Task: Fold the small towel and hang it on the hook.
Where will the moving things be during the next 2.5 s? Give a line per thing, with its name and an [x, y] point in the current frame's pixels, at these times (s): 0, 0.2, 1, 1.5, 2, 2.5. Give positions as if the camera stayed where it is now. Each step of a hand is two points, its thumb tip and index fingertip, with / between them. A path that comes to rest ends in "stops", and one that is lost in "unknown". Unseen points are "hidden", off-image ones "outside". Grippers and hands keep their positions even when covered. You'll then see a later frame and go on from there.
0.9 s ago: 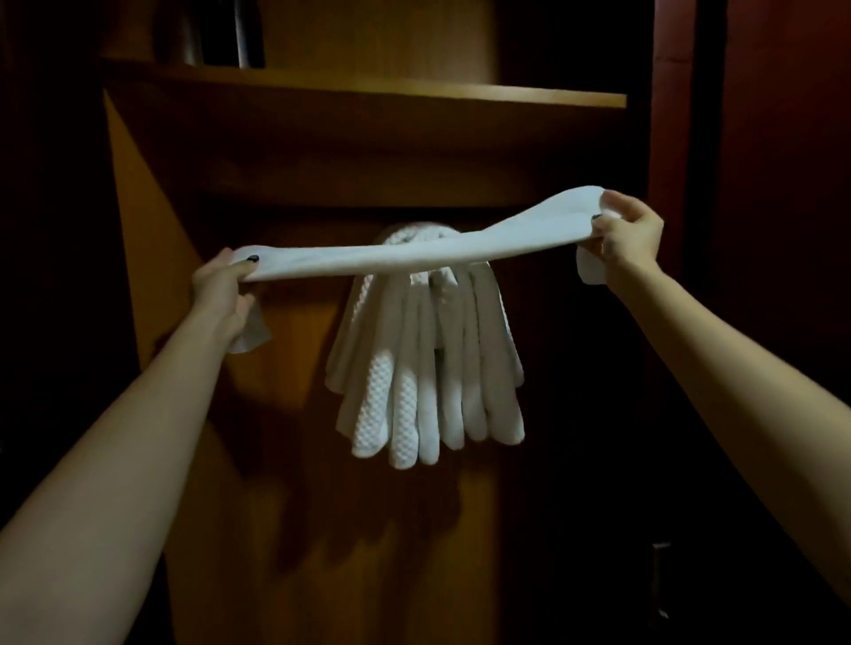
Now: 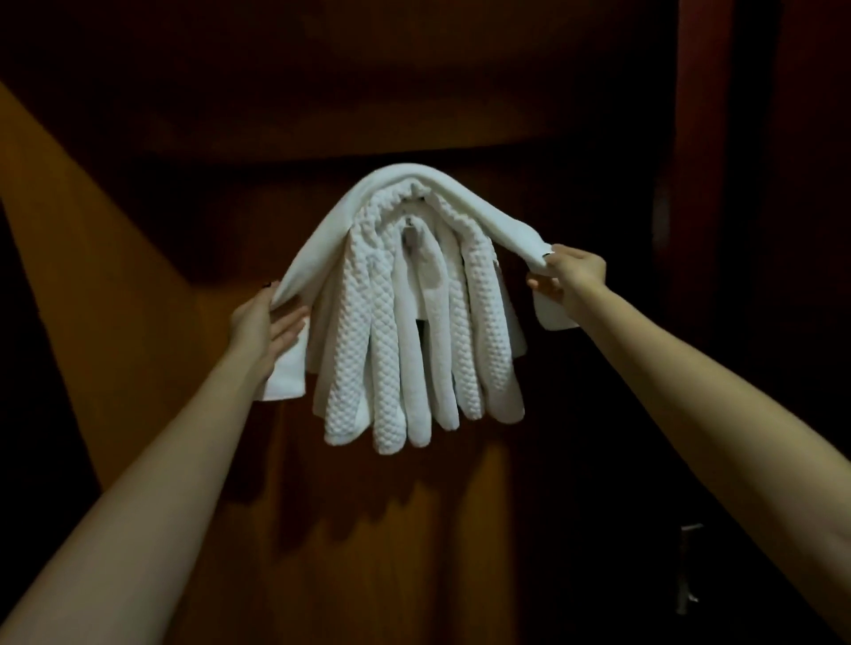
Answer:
left hand: [278, 289]/[284, 287] [305, 295]/[321, 296] [289, 335]/[302, 338] [341, 229]/[349, 234] [355, 210]/[363, 217] [352, 286]/[356, 262]
right hand: [546, 261]/[548, 251] [550, 284]/[546, 275] [532, 311]/[528, 346] [469, 207]/[457, 183] [477, 206]/[465, 197] [472, 219]/[459, 201]

